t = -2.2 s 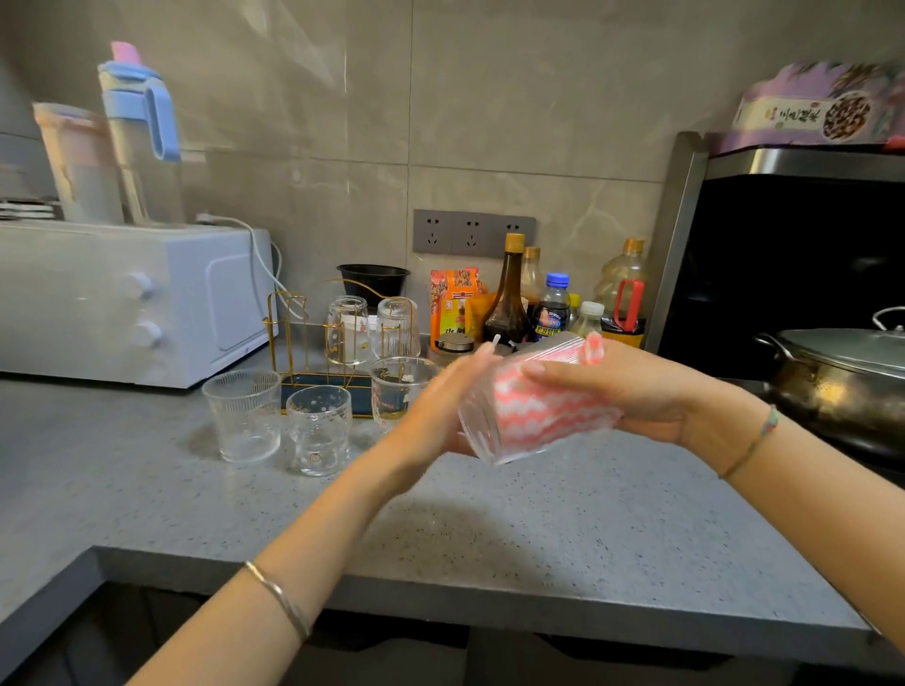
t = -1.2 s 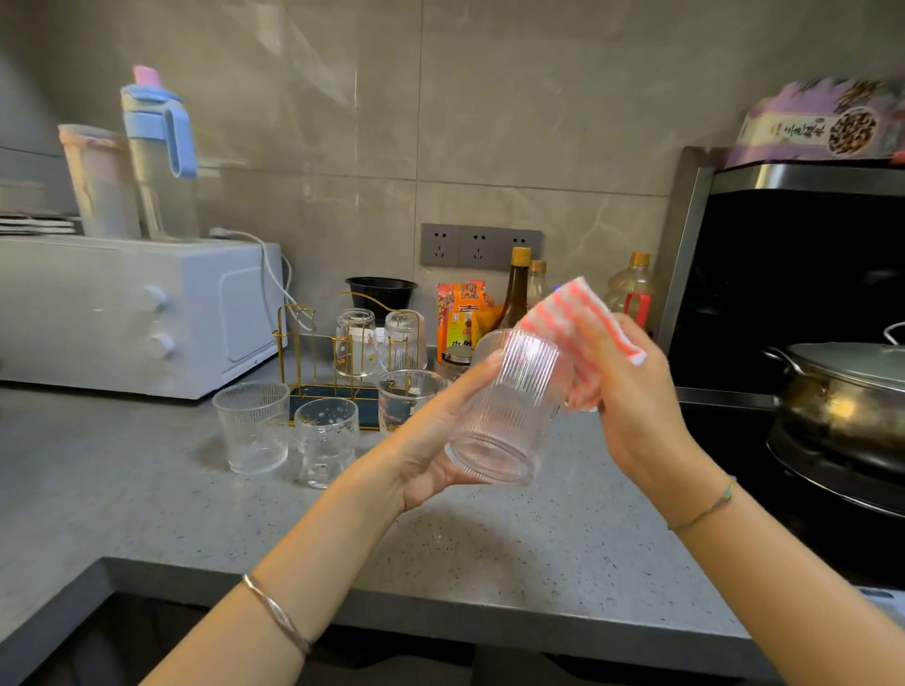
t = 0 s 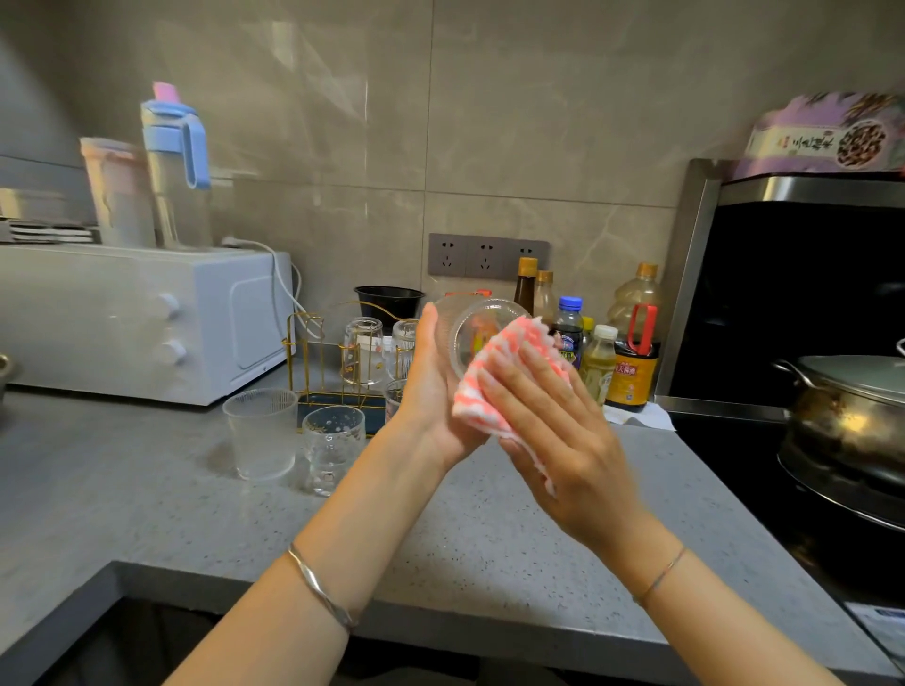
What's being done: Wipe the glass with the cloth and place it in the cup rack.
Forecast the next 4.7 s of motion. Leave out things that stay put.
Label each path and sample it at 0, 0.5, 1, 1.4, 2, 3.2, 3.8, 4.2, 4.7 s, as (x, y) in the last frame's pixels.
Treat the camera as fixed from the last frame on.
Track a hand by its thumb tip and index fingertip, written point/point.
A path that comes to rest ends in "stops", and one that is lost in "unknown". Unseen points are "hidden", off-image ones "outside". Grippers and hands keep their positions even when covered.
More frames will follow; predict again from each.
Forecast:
ribbed clear glass tumbler: (471, 347) (473, 347) (490, 376) (496, 414) (503, 436) (511, 433) (510, 424) (515, 418) (513, 416)
pink and white striped cloth: (506, 382) (510, 381) (560, 366) (563, 352) (554, 397) (570, 399) (558, 394) (575, 381) (563, 385)
left hand: (450, 293)/(543, 347) (449, 300)/(548, 344) (462, 326)/(528, 359) (489, 373)/(517, 396) (502, 383)/(545, 408) (484, 414)/(553, 430) (546, 479)/(522, 416) (496, 411)/(543, 416) (535, 451)/(526, 407)
right hand: (494, 415)/(494, 358) (497, 412)/(499, 354) (570, 350)/(534, 311) (560, 321)/(522, 307) (524, 362)/(513, 390) (548, 353)/(542, 395) (533, 352)/(541, 399) (549, 328)/(541, 368) (540, 341)/(543, 388)

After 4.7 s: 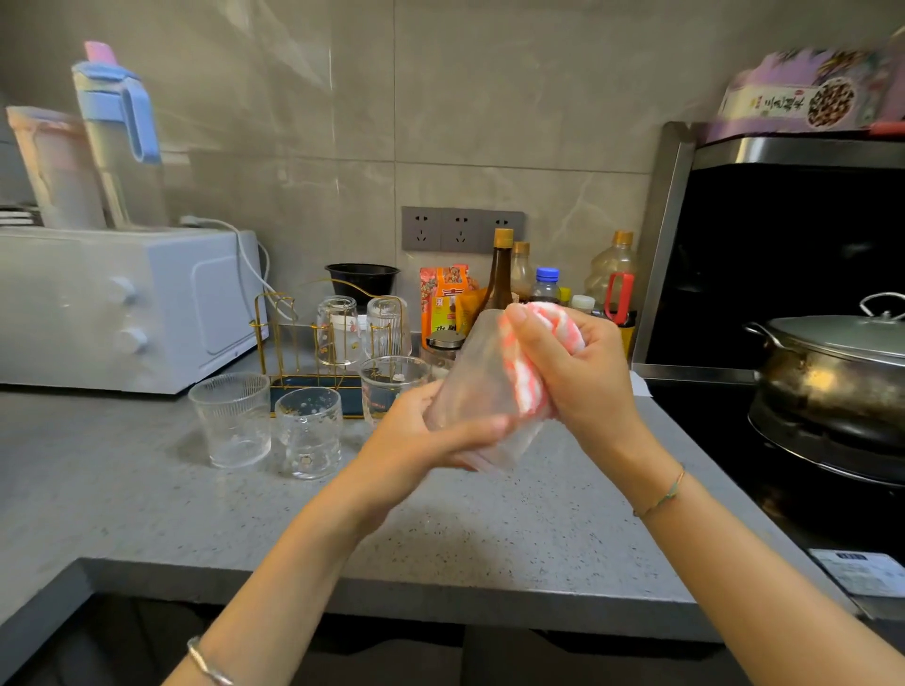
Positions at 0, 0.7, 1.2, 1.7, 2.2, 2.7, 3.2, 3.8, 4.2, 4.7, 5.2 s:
ribbed clear glass tumbler: (488, 388) (492, 388) (480, 394) (477, 389) (479, 389) (457, 381) (467, 382) (437, 429) (433, 447) (419, 412) (327, 316)
pink and white striped cloth: (537, 354) (541, 358) (544, 356) (532, 350) (535, 354) (526, 341) (525, 342) (531, 405) (523, 494) (506, 467) (506, 467)
left hand: (509, 421)/(501, 378) (527, 421)/(507, 370) (451, 363)/(540, 401) (479, 391)/(495, 373) (503, 412)/(492, 357) (430, 354)/(525, 384) (480, 393)/(491, 371) (421, 400)/(467, 431) (412, 421)/(453, 449) (387, 366)/(442, 396) (278, 297)/(358, 334)
right hand: (513, 309)/(518, 358) (518, 315)/(522, 362) (524, 310)/(509, 339) (505, 300)/(504, 349) (512, 306)/(505, 347) (502, 293)/(494, 335) (503, 286)/(503, 357) (535, 356)/(519, 395) (507, 445)/(506, 472) (416, 468)/(428, 357) (303, 350)/(311, 242)

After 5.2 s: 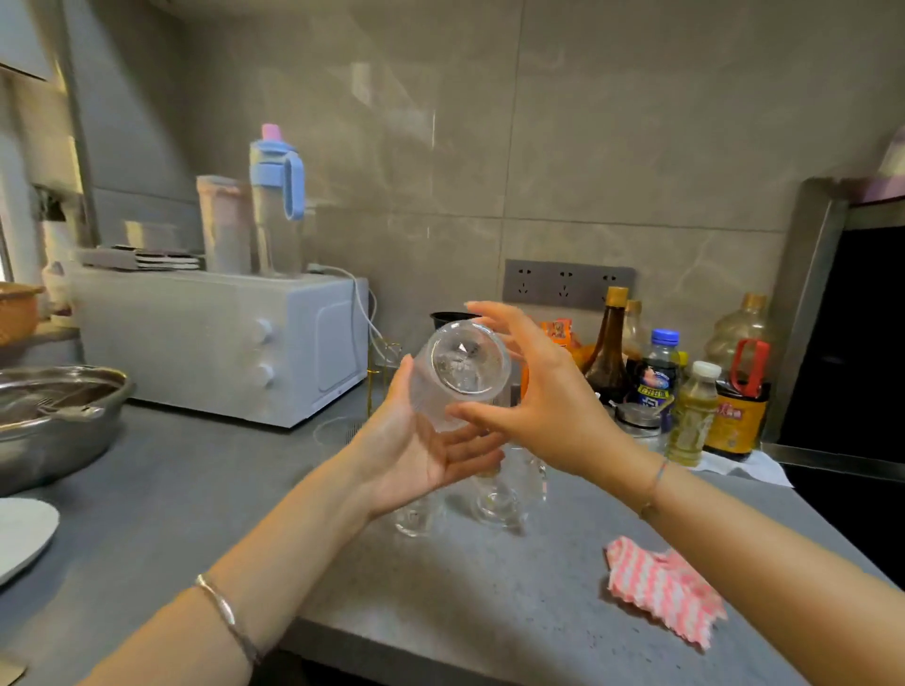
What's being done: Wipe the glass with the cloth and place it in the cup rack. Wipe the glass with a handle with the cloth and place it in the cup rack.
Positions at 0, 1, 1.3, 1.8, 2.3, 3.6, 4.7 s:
ribbed clear glass tumbler: (461, 373) (394, 286) (386, 318) (393, 352) (390, 368) stops
left hand: (416, 351)/(483, 391) (375, 332)/(372, 323) (375, 335)/(373, 323) (375, 333)/(380, 320) (375, 335)/(379, 325) (422, 357)/(409, 334) (568, 485)/(463, 437)
right hand: (446, 410)/(462, 305) (390, 270)/(411, 243) (381, 302)/(399, 278) (388, 332)/(393, 320) (392, 353)/(385, 342) (437, 302)/(429, 298) (586, 503)/(583, 494)

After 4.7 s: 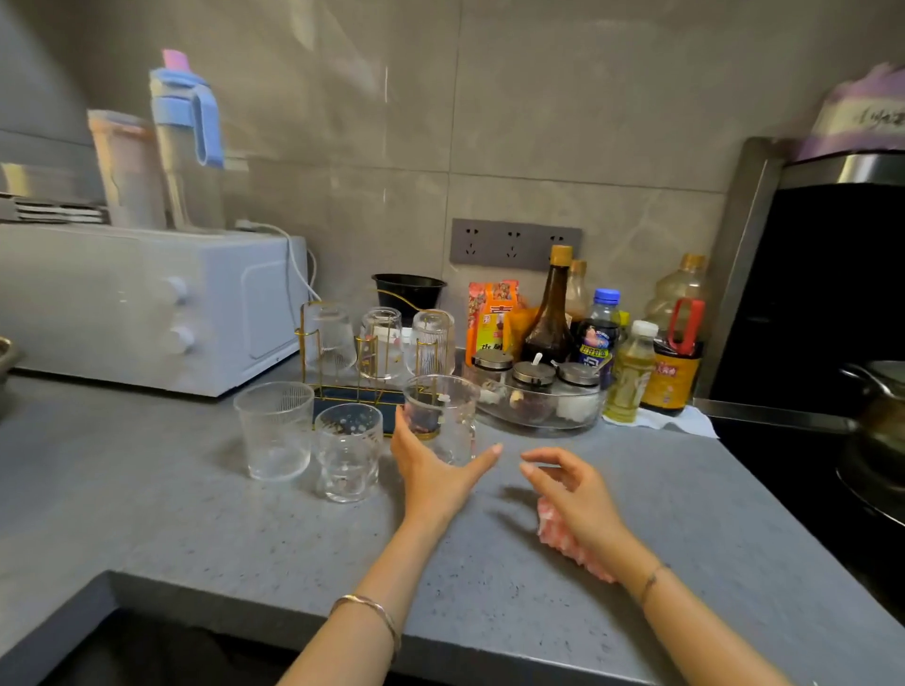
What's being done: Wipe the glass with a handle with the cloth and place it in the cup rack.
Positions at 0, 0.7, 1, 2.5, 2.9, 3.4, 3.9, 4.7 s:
pink and white striped cloth: (566, 537) (568, 546) (563, 534) (554, 379) (531, 457) (561, 392) (566, 326) (529, 386)
printed glass mug with handle: (440, 421) (449, 435) (487, 446) (527, 439) (515, 414) (529, 425) (533, 404) (540, 353)
left hand: (504, 449)/(400, 406) (459, 416)/(423, 405) (450, 402)/(491, 420) (489, 379)/(547, 398) (452, 368)/(539, 398) (463, 363)/(550, 407) (474, 350)/(563, 389) (507, 354)/(547, 359)
right hand: (521, 467)/(520, 458) (539, 497)/(554, 496) (542, 547)/(533, 500) (562, 392)/(543, 336) (534, 489)/(504, 433) (574, 397)/(566, 340) (564, 329)/(539, 324) (545, 404)/(515, 358)

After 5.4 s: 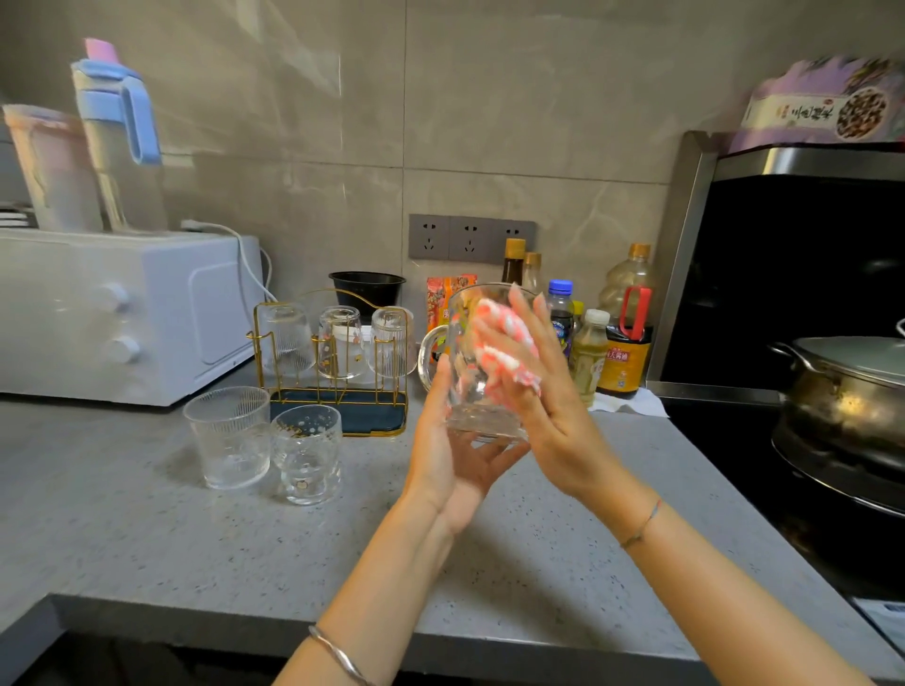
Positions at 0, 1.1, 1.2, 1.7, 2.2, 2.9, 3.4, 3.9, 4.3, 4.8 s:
pink and white striped cloth: (506, 348) (537, 282) (537, 283) (495, 361) (552, 282) (549, 296) (547, 268) (498, 353) (513, 339) (520, 327)
printed glass mug with handle: (488, 361) (510, 364) (512, 366) (499, 342) (512, 358) (509, 354) (516, 356) (506, 349) (507, 349) (502, 362)
left hand: (457, 358)/(506, 369) (489, 339)/(492, 359) (503, 348)/(494, 345) (469, 351)/(505, 347) (480, 361)/(526, 370) (470, 352)/(519, 354) (498, 342)/(522, 358) (471, 348)/(516, 360) (478, 347)/(526, 359) (475, 353)/(527, 368)
right hand: (509, 358)/(491, 299) (533, 287)/(513, 269) (534, 288)/(514, 267) (507, 376)/(474, 327) (557, 290)/(563, 222) (559, 301)/(556, 230) (542, 280)/(519, 257) (505, 367)/(470, 324) (525, 343)/(479, 308) (526, 340)/(498, 286)

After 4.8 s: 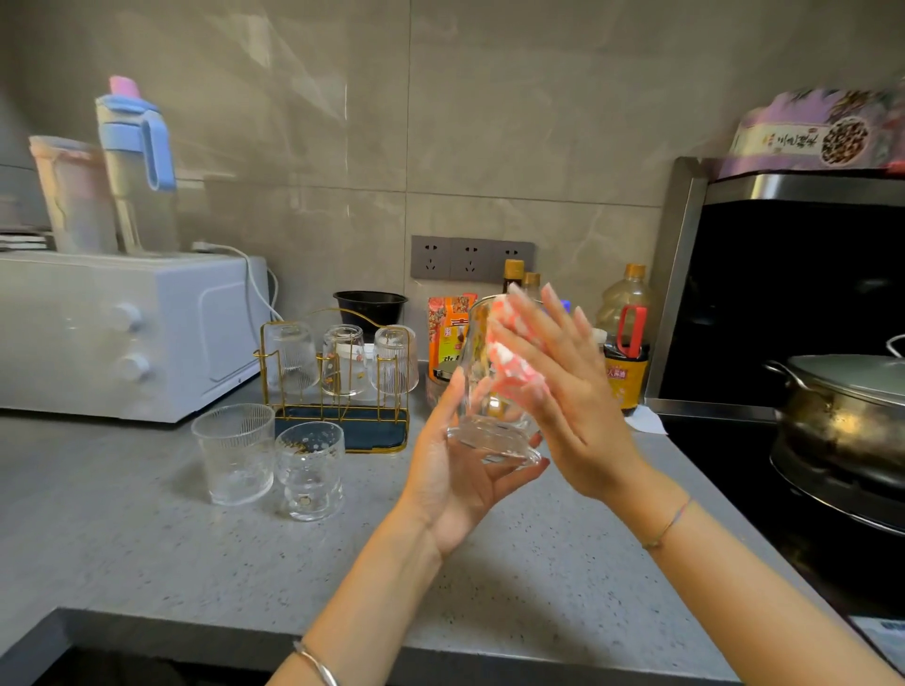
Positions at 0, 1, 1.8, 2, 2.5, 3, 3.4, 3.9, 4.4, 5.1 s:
pink and white striped cloth: (515, 348) (501, 373) (542, 299) (528, 307) (482, 395) (547, 298) (534, 346) (540, 442) (548, 428) (510, 444)
printed glass mug with handle: (499, 380) (502, 367) (511, 376) (510, 384) (487, 371) (493, 380) (488, 390) (470, 404) (495, 429) (469, 443)
left hand: (473, 372)/(523, 386) (466, 372)/(524, 376) (468, 360)/(531, 391) (511, 393)/(507, 378) (460, 370)/(504, 377) (463, 374)/(506, 386) (452, 387)/(511, 393) (449, 404)/(492, 415) (472, 402)/(514, 416) (450, 417)/(513, 435)
right hand: (520, 361)/(495, 309) (508, 392)/(472, 353) (542, 302)/(517, 286) (528, 308)/(501, 294) (490, 416)/(461, 365) (544, 311)/(541, 259) (530, 369)/(535, 315) (531, 447)/(532, 401) (543, 433)/(539, 401) (513, 462)/(502, 420)

